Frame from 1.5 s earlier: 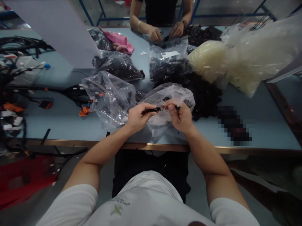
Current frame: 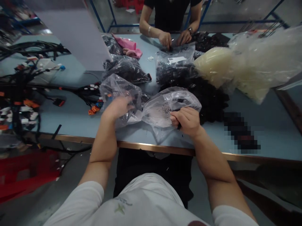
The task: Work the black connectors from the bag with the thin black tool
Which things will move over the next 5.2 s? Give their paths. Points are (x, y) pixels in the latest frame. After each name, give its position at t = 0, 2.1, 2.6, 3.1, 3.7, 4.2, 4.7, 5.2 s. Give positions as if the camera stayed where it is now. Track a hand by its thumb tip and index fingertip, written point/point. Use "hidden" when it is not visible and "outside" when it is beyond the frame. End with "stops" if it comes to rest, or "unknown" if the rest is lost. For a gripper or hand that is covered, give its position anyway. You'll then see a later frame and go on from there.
thin black tool: (179, 124) hidden hidden (173, 113) (176, 113) (175, 115) (178, 111) (169, 114)
small black connector: hidden (129, 113) (159, 111) (156, 112) (158, 115) (160, 117) (159, 116) (157, 114)
right hand: (170, 118)/(169, 117) (173, 111)/(168, 111) (172, 112)/(169, 111) (171, 113)/(168, 110) (164, 113)/(165, 113) (162, 118)/(167, 117) (167, 114)/(169, 112) (167, 115)/(165, 113)

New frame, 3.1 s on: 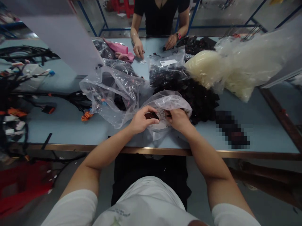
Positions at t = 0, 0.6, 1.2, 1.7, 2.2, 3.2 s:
right hand: (166, 115)/(163, 112) (159, 116)/(160, 116) (157, 121)/(162, 120) (162, 117)/(164, 114) (162, 117)/(160, 115) (165, 111)/(163, 110)

